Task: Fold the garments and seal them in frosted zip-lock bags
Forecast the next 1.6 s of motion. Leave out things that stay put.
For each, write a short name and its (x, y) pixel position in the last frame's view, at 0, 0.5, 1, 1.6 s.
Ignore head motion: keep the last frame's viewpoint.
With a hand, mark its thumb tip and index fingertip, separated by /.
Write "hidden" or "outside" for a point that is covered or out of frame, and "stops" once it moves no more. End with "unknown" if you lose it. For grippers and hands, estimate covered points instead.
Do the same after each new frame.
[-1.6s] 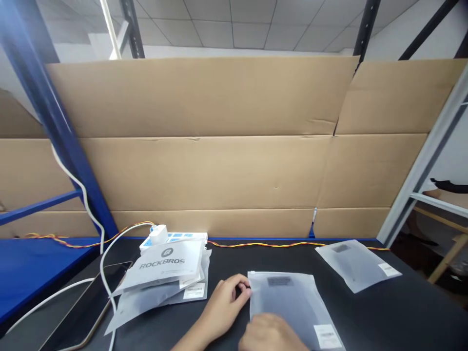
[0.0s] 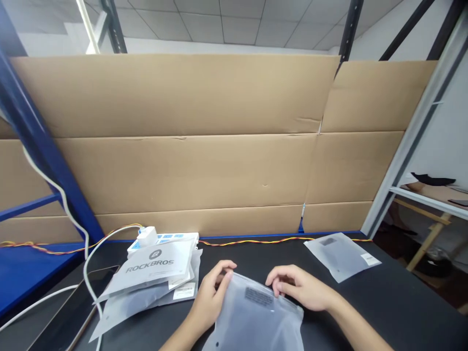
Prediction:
empty frosted zip-lock bag: (257, 320) (246, 312) (245, 308) (267, 315)
left hand: (232, 272)/(236, 269) (234, 276)/(239, 280) (237, 283)/(244, 286) (245, 308)/(252, 300)
right hand: (275, 285)/(269, 289) (274, 316)/(257, 293) (256, 335)/(246, 319) (294, 255)/(290, 247)

